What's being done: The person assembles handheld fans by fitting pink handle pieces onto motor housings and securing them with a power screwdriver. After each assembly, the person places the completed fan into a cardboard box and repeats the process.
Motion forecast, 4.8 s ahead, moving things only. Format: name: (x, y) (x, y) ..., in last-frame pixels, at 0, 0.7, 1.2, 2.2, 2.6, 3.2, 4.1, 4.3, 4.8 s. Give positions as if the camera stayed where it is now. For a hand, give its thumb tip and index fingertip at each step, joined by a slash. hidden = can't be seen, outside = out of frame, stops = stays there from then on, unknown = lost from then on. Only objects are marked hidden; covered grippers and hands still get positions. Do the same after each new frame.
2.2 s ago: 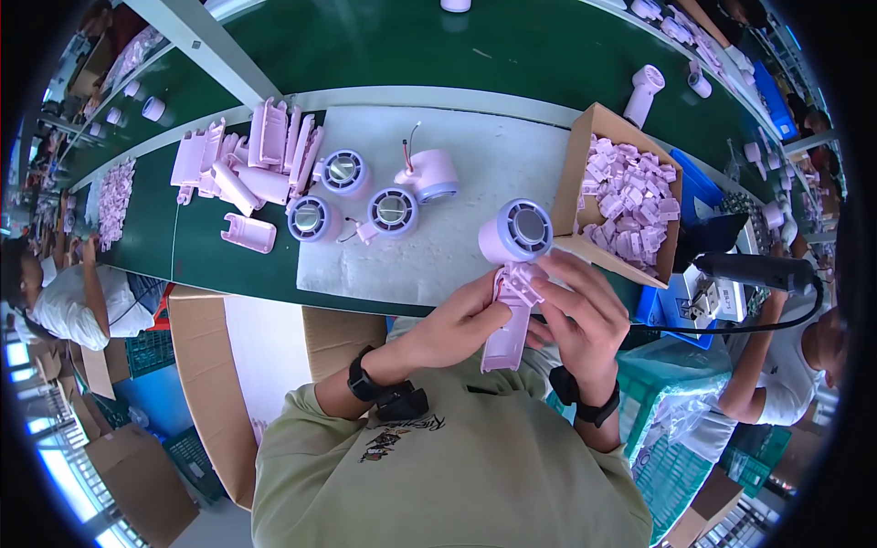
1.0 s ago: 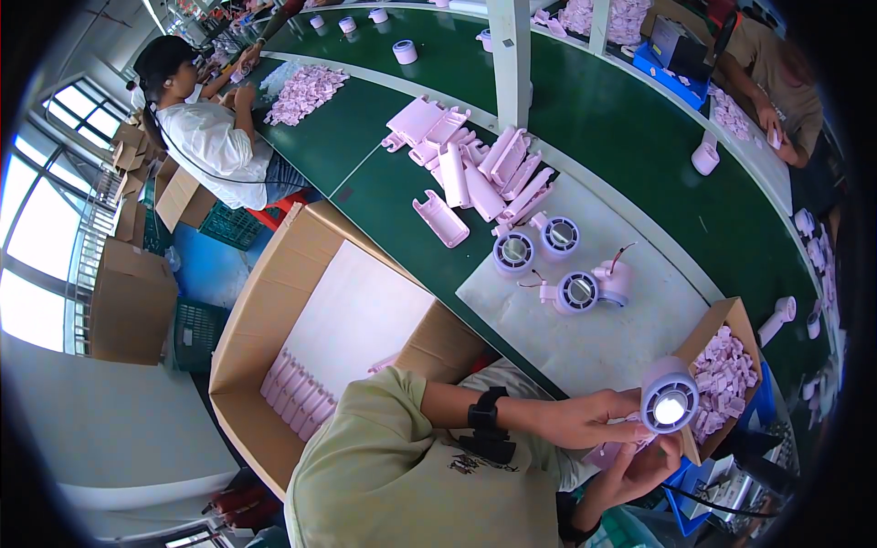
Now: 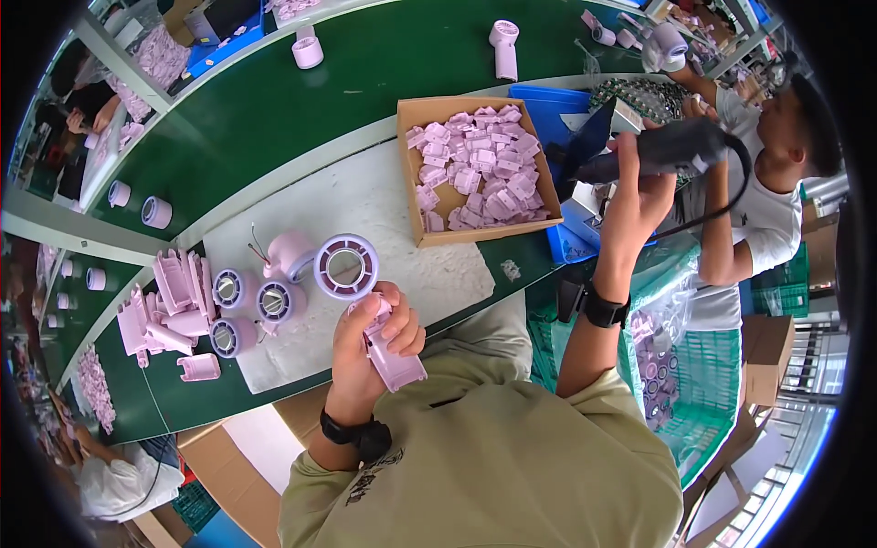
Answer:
pink handheld fan with handle shell: (364, 304) (475, 267) (490, 260) (474, 275) (462, 287) (445, 279) (320, 77) stops
black power screwdriver: (655, 151) (697, 209) (710, 224) (629, 321) (606, 333) (593, 322) (640, 198) (636, 176) (648, 188)
left hand: (366, 300)/(389, 306) (459, 293)/(478, 299) (486, 296)/(499, 300) (495, 280)/(514, 290) (492, 286)/(511, 295) (488, 280)/(503, 290) (256, 185)/(240, 170) (177, 281)/(172, 290) (204, 273)/(195, 290)
right hand: (628, 152)/(658, 140) (670, 175)/(679, 174) (690, 191)/(691, 182) (708, 322)/(700, 289) (673, 344)/(669, 302) (672, 341)/(666, 297) (605, 179)/(618, 158) (604, 160)/(624, 144) (444, 299)/(461, 263)

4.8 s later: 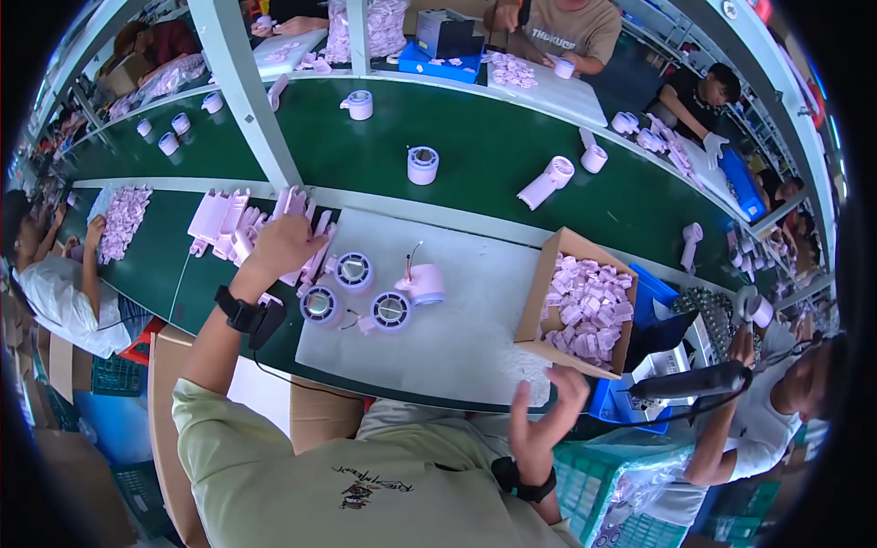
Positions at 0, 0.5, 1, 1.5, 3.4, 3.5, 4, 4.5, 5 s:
black power screwdriver: (692, 382) (692, 382) (692, 382) (692, 382) (692, 382) (692, 382) (692, 382) (717, 381) (721, 411)
pink fan motor housing: (425, 284) (423, 285) (477, 330) (556, 346) (503, 332) (507, 333) (478, 348) (513, 348) (530, 364)
pink handle shell: hidden hidden (308, 203) (479, 405) (494, 413) (498, 413) (501, 407) (482, 416) (492, 423)
left hand: (324, 239)/(301, 243) (333, 243)/(318, 234) (320, 219)/(307, 202) (498, 386)/(515, 399) (498, 398)/(518, 374) (500, 399)/(519, 375) (497, 380)/(514, 358) (489, 371)/(509, 387) (507, 382)/(519, 401)
right hand: (526, 389)/(560, 370) (424, 316)/(428, 269) (465, 358)/(497, 307) (550, 365)/(576, 322) (504, 389)/(514, 373) (504, 389)/(514, 373) (493, 402)/(479, 401) (709, 350)/(724, 346) (714, 392)/(720, 386)

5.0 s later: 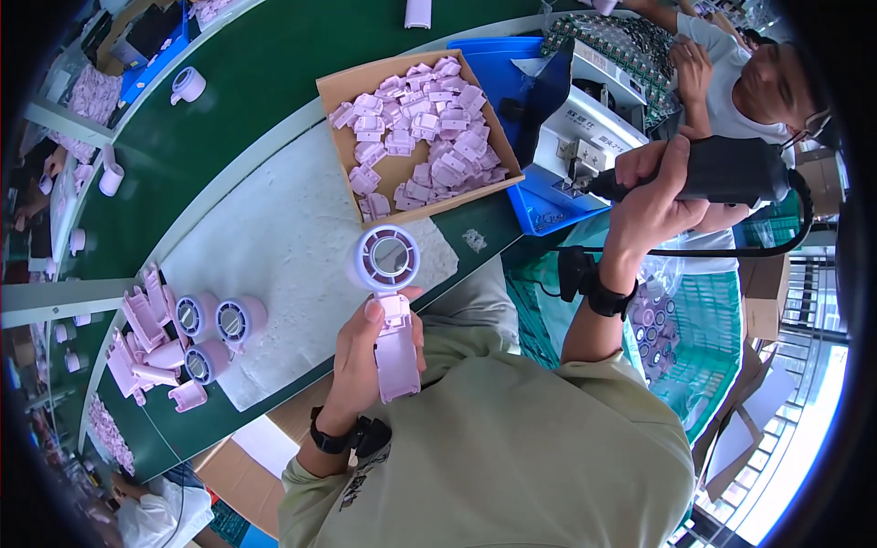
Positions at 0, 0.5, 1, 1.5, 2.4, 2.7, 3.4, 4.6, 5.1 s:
black power screwdriver: (702, 170) (604, 329) (565, 335) (575, 332) (576, 327) (571, 340) (652, 294) (591, 117) (614, 114)
pink fan motor housing: (384, 258) (401, 226) (399, 228) (397, 230) (414, 238) (398, 235) (281, 150) (224, 87) (224, 87)
pink handle shell: (396, 351) (436, 320) (438, 323) (436, 324) (437, 327) (440, 330) (305, 247) (276, 74) (276, 74)
left hand: (369, 303)/(416, 297) (397, 266)/(443, 257) (398, 271)/(445, 259) (400, 275)/(445, 256) (409, 285)/(449, 270) (400, 279)/(448, 267) (278, 181)/(316, 194) (228, 507)/(227, 496) (204, 425)/(191, 416)
right hand: (672, 139)/(676, 127) (696, 375)/(680, 287) (677, 387)/(645, 295) (690, 385)/(661, 281) (701, 360)/(660, 272) (688, 394)/(654, 300) (739, 339)/(729, 260) (586, 102)/(612, 82) (313, 296)/(299, 247)

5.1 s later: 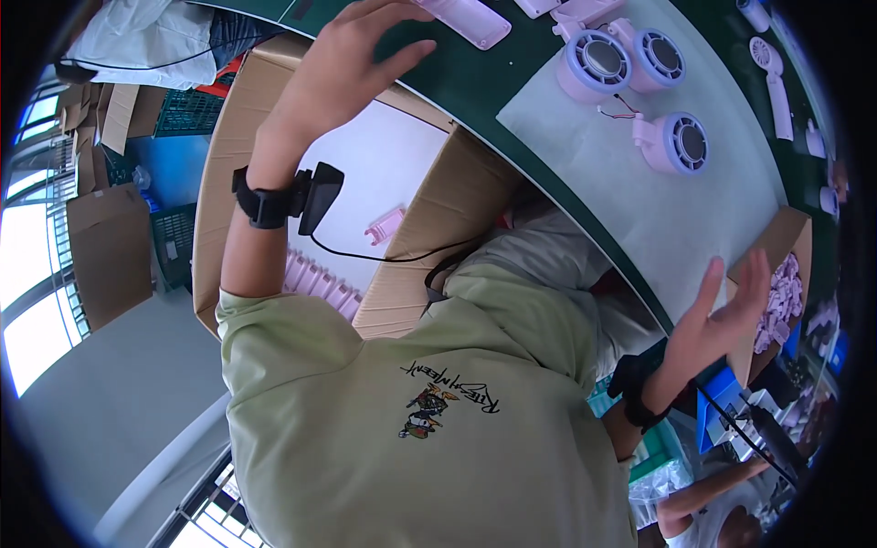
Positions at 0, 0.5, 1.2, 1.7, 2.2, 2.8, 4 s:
pink fan motor housing: (676, 144) (681, 150) (717, 254) (724, 324) (747, 265) (751, 215) (750, 311)
pink handle shell: hidden (455, 41) (593, 261) (637, 323) (683, 312) (715, 299) (705, 368)
small pink plastic clip: hidden hidden hidden hidden hidden (795, 321) (727, 360)
left hand: (431, 44)/(426, 18) (485, 39)/(452, 4) (604, 305)/(626, 269) (682, 345)/(663, 349) (729, 276)/(733, 310) (733, 294)/(751, 273) (727, 351)/(733, 341)
right hand: (723, 263)/(763, 254) (670, 174)/(706, 138) (697, 279)/(749, 251) (706, 355)/(762, 310) (768, 281)/(786, 260) (782, 326)/(797, 313) (738, 364)/(733, 347)

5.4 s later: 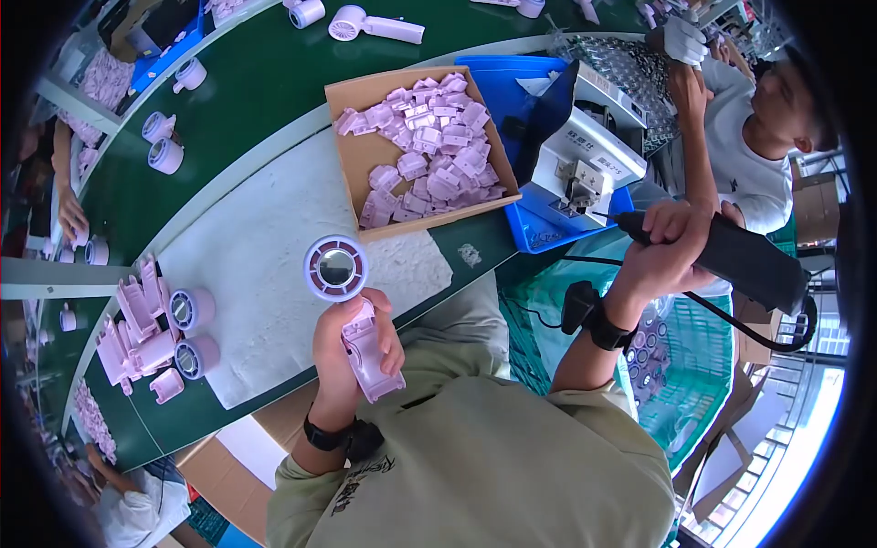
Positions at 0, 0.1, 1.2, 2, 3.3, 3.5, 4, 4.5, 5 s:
black power screwdriver: (719, 252) (713, 225) (681, 161) (477, 402) (656, 264) (643, 215) (578, 106) stops
pink fan motor housing: (336, 267) (353, 265) hidden (380, 263) (134, 155) (124, 158) stops
pink handle shell: (370, 353) (385, 352) hidden (428, 350) (145, 181) (125, 196) stops
pink fan motor housing: (166, 156) (166, 156) (166, 156) (166, 156) (166, 156) (166, 156) (166, 156) (166, 156) (321, 58)
pink handle shell: (166, 315) (166, 315) (166, 315) (166, 315) (166, 315) (166, 315) (166, 315) (164, 304) (145, 335)
right hand: (702, 207)/(713, 197) (676, 173)/(693, 165) (647, 144)/(659, 137) (601, 341)/(628, 307) (590, 229)/(595, 196) (591, 197)/(602, 171) (600, 176)/(653, 169) (258, 116)/(274, 81) (280, 80)/(307, 54)

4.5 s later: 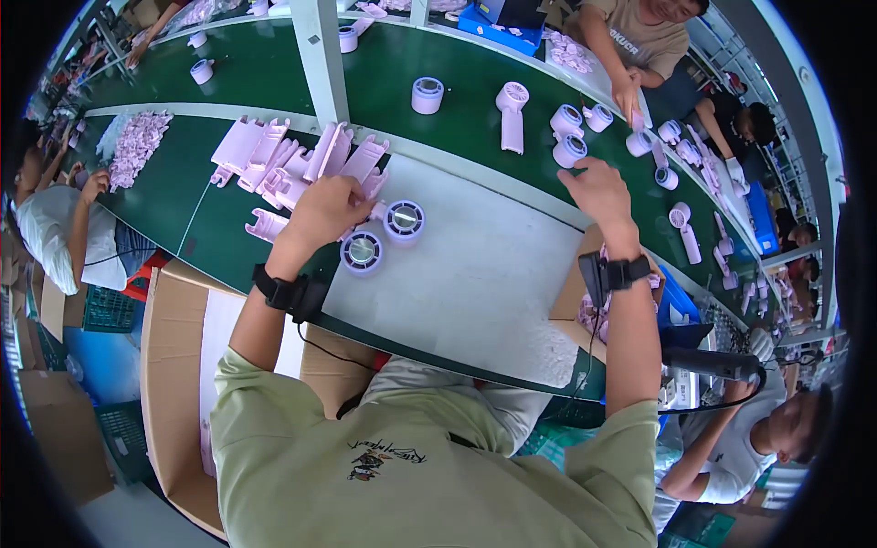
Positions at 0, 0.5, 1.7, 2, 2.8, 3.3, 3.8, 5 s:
pink fan motor housing: (570, 151) (580, 158) (555, 187) (481, 292) (502, 387) (526, 381) (531, 293) (515, 272)
pink handle shell: (370, 188) (376, 198) (460, 328) (447, 347) (436, 374) (451, 386) (500, 346) (497, 337)
left hand: (367, 204)/(357, 207) (372, 239)/(364, 225) (483, 306)/(491, 310) (482, 325)/(491, 338) (472, 392)/(459, 401) (492, 400)/(481, 407) (506, 373)/(523, 336) (487, 334)/(513, 297)
right hand: (562, 177)/(582, 167) (573, 162)/(594, 164) (564, 216)/(575, 171) (518, 329)/(522, 301) (536, 395)/(523, 398) (553, 379)/(550, 381) (517, 349)/(516, 309) (585, 314)/(584, 295)

